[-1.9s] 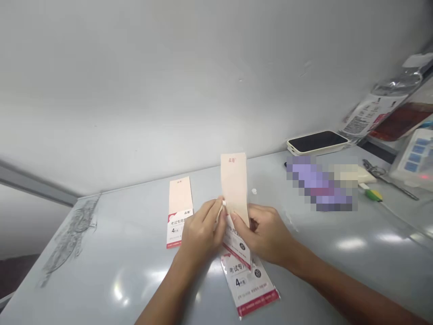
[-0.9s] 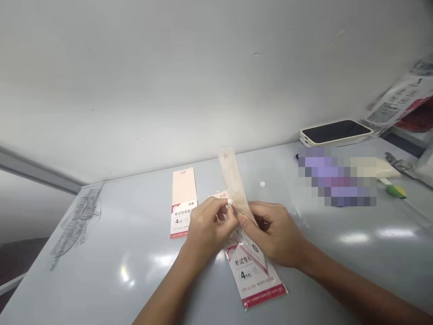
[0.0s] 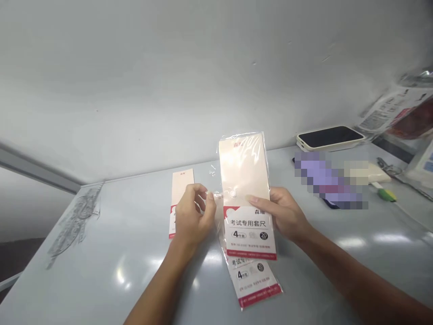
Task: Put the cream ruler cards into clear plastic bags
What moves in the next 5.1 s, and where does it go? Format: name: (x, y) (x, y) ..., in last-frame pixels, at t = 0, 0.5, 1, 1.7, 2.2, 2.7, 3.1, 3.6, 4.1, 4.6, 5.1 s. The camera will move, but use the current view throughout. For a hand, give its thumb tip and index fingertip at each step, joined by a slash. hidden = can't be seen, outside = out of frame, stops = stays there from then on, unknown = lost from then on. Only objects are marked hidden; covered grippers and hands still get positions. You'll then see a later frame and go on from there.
cream ruler card with red label: (246, 197) (241, 197) (235, 199) (218, 199) (182, 201) (177, 201) stops
cream ruler card with red label: (245, 265) (245, 265) (245, 265) (245, 265) (245, 265) (232, 243) (235, 210) (245, 202) (236, 220) (235, 220) (245, 205)
clear plastic snap bag: (246, 196) (243, 195) (239, 196) (244, 192) (277, 192) (271, 196) (285, 193) stops
clear plastic snap bag: (246, 266) (246, 266) (246, 266) (246, 266) (246, 266) (233, 243) (236, 208) (245, 201) (236, 219) (236, 218) (245, 203)
left hand: (211, 197)/(208, 194) (222, 199)/(227, 203) (218, 196)/(220, 205) (210, 189)/(216, 196) (186, 191)/(177, 194) (217, 225)/(214, 234) (215, 197)/(214, 207) (225, 211)/(226, 208) (227, 219)/(224, 223) (221, 216)/(220, 220) (215, 204)/(210, 201)
right hand: (249, 199)/(248, 213) (246, 194)/(241, 208) (244, 191)/(244, 206) (245, 187)/(245, 198) (270, 180)/(279, 170) (253, 185)/(253, 183) (233, 206)/(232, 200) (241, 209)/(244, 221) (239, 222)/(253, 234) (235, 219)/(242, 231) (247, 201)/(244, 209)

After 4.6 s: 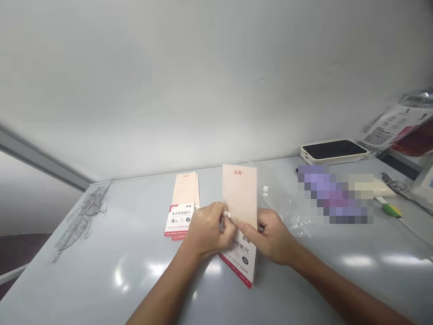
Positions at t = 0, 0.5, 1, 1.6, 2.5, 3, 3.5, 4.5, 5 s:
cream ruler card with red label: (239, 223) (249, 208) (253, 215) (252, 215) (183, 202) (182, 203) (180, 202) (222, 203) (226, 208)
clear plastic snap bag: (240, 221) (250, 206) (254, 214) (254, 214) (285, 203) (287, 204) (285, 202) (272, 207) (271, 213)
left hand: (225, 220)/(224, 224) (220, 207)/(215, 204) (229, 210)/(235, 217) (235, 214)/(236, 221) (178, 193)/(172, 201) (185, 193)/(170, 202) (183, 198)/(170, 206) (222, 206)/(220, 205) (223, 209)/(223, 205)
right hand: (239, 223)/(245, 236) (251, 206)/(248, 214) (252, 209)/(250, 217) (252, 210)/(254, 223) (274, 179)/(284, 170) (283, 183)/(288, 190) (270, 196)/(287, 198) (272, 204)/(277, 212) (277, 200)/(263, 173)

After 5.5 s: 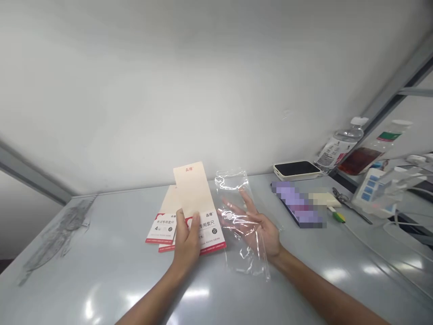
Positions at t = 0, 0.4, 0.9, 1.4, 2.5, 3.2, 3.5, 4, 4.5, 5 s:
cream ruler card with red label: (198, 207) (201, 209) (209, 214) (212, 218) (212, 219) (208, 235) (211, 239) (212, 243) (208, 234) (223, 225)
clear plastic snap bag: (242, 224) (242, 225) (239, 221) (242, 220) (245, 221) (235, 225) (235, 228) (233, 230) (219, 227) (224, 224)
left hand: (199, 215)/(198, 211) (202, 216)/(200, 214) (208, 220)/(208, 215) (212, 220)/(212, 217) (213, 221)/(213, 212) (197, 213)/(205, 217) (200, 213)/(205, 225) (203, 216)/(202, 231) (200, 212)/(204, 212) (217, 225)/(207, 234)
right hand: (249, 211)/(240, 191) (249, 210)/(240, 190) (249, 212)/(240, 189) (252, 211)/(243, 188) (255, 210)/(247, 189) (244, 221)/(231, 198) (244, 220)/(232, 199) (244, 219)/(231, 199) (224, 230)/(216, 234) (228, 224)/(221, 226)

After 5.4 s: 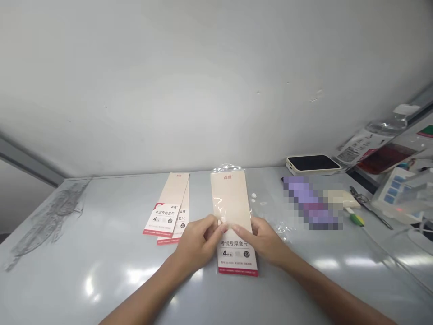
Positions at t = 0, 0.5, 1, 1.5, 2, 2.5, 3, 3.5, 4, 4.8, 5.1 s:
cream ruler card with red label: (168, 203) (168, 203) (168, 203) (171, 203) (174, 189) (222, 229) (211, 218) (214, 225) (215, 228) (212, 215) (213, 217)
cream ruler card with red label: (233, 221) (233, 228) (225, 220) (244, 241) stops
clear plastic snap bag: (271, 208) (271, 208) (271, 208) (273, 209) (273, 207) (260, 205) (259, 213) (257, 219) (261, 220) (244, 221) (240, 224)
clear plastic snap bag: (233, 219) (234, 225) (225, 219) (244, 241) stops
left hand: (223, 226)/(212, 238) (228, 228)/(226, 221) (221, 220)/(214, 225) (177, 206)/(156, 207) (182, 194)/(177, 197) (224, 230)/(222, 240) (213, 217)/(215, 223) (215, 219)/(215, 226) (214, 219)/(217, 221) (211, 212)/(211, 213) (212, 213)/(209, 208)
right hand: (233, 225)/(228, 227) (234, 236)/(227, 239) (234, 225)/(232, 226) (263, 204)/(278, 200) (271, 194)/(282, 203) (259, 213)/(265, 219) (267, 216)/(258, 193) (269, 219)/(257, 191) (273, 212)/(257, 188) (254, 225)/(237, 197) (249, 229)/(231, 202)

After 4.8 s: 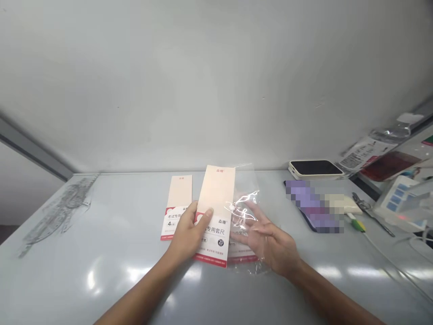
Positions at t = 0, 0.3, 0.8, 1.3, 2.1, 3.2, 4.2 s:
cream ruler card with red label: (214, 213) (215, 215) (219, 216) (230, 226) (236, 227) (237, 228) (229, 227)
clear plastic snap bag: (245, 218) (241, 221) (238, 221) (236, 224) (237, 226) (238, 226) (229, 226)
left hand: (213, 210)/(214, 212) (214, 211)/(211, 206) (220, 217)/(212, 202) (225, 224)/(218, 232) (220, 225)/(214, 238) (231, 234)/(242, 229) (221, 220)/(221, 229)
right hand: (255, 224)/(239, 197) (249, 228)/(233, 202) (243, 224)/(235, 204) (243, 222)/(234, 207) (236, 230)/(235, 206) (236, 239)/(233, 220) (236, 232)/(233, 206)

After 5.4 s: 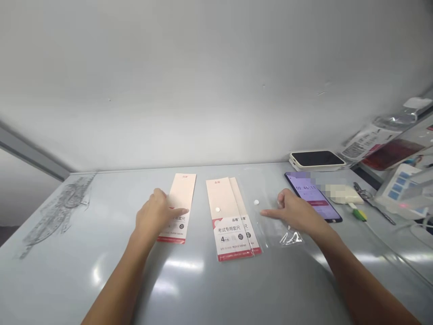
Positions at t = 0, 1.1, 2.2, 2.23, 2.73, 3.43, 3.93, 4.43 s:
cream ruler card with red label: (178, 207) (203, 206) (216, 214) (215, 214) (209, 208) (210, 208) (205, 204) (203, 202)
clear plastic snap bag: (273, 209) (253, 213) (267, 219) (267, 219) (254, 218) (261, 230) (275, 232) (267, 227)
left hand: (184, 208)/(166, 201) (208, 204)/(188, 189) (220, 215)/(198, 207) (218, 214)/(197, 207) (210, 213)/(190, 201) (210, 208)/(193, 200) (208, 202)/(188, 196) (208, 198)/(187, 194)
right hand: (263, 209)/(280, 207) (253, 211)/(264, 219) (250, 222)/(267, 228) (250, 223)/(267, 230) (249, 221)/(264, 230) (251, 227)/(253, 227) (261, 209)/(247, 194) (262, 215)/(246, 185)

